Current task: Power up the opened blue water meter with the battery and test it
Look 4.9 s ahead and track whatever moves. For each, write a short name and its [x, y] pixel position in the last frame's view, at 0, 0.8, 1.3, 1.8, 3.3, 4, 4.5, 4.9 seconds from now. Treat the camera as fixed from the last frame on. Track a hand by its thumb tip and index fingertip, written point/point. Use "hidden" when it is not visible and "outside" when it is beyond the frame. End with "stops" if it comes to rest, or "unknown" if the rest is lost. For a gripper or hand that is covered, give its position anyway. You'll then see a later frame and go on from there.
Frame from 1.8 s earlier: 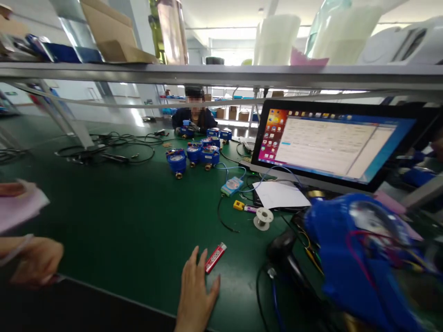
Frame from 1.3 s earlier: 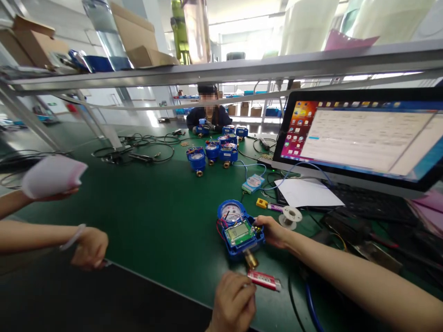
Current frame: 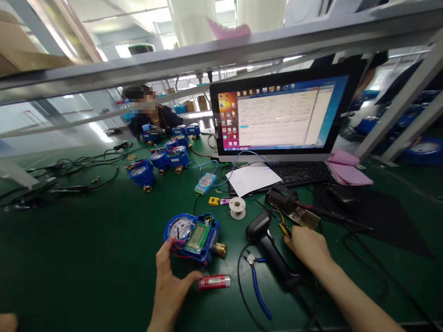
opened blue water meter: [194, 237] [193, 236] [193, 236] [193, 236] [190, 247] stops
test leads with green and yellow clips: [284, 228] [241, 299] [189, 316] outside [177, 313] [177, 309] [183, 306] [181, 304]
left hand: [197, 266]/[170, 237] [232, 270]/[233, 257] [187, 284]/[190, 273] [132, 287]/[121, 290] [178, 281]/[184, 275] [181, 277]/[184, 272] [185, 276]/[186, 272] [183, 274]/[185, 271]

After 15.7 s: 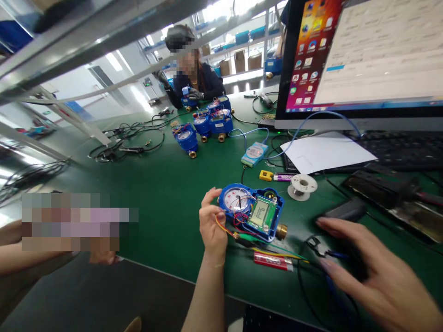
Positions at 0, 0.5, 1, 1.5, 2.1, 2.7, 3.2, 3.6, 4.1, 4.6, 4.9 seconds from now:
opened blue water meter: [251, 211] [254, 231] [258, 235] [259, 236] [258, 232] [256, 230] [257, 230] [257, 231] [257, 230] [254, 228] [254, 227]
test leads with green and yellow clips: [244, 239] [258, 284] [267, 287] [264, 288] [266, 288] [263, 286] [263, 286] [262, 288] [262, 287] [260, 284] [261, 282]
left hand: [224, 214]/[224, 214] [240, 271]/[240, 276] [249, 280]/[245, 289] [248, 285]/[241, 292] [249, 280]/[243, 282] [246, 274]/[240, 276] [244, 275]/[240, 280] [243, 276]/[239, 280] [244, 275]/[240, 279] [240, 272]/[237, 277] [240, 271]/[237, 274]
right hand: [302, 248]/[305, 216] [275, 251]/[271, 196] [280, 254]/[273, 196] [277, 256]/[274, 200] [287, 243]/[272, 197] [284, 240]/[270, 196] [286, 229]/[272, 196] [271, 219]/[266, 194] [268, 218]/[265, 195] [278, 236]/[263, 192] [278, 224]/[265, 189]

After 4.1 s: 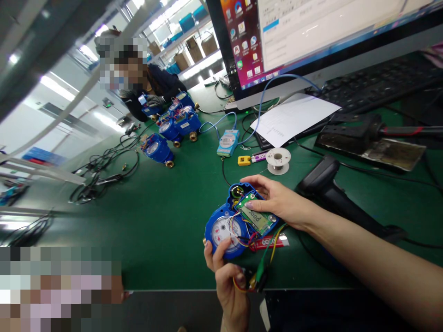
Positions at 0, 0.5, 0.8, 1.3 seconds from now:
opened blue water meter: [240, 222] [238, 221] [237, 220] [226, 211]
test leads with green and yellow clips: [259, 275] [257, 273] [257, 271] [237, 256]
left hand: [238, 271]/[238, 274] [235, 268]/[235, 274] [234, 268]/[234, 271] [215, 248]/[215, 249]
right hand: [245, 207]/[240, 184] [257, 223]/[238, 181] [253, 211]/[239, 178] [251, 201]/[240, 187]

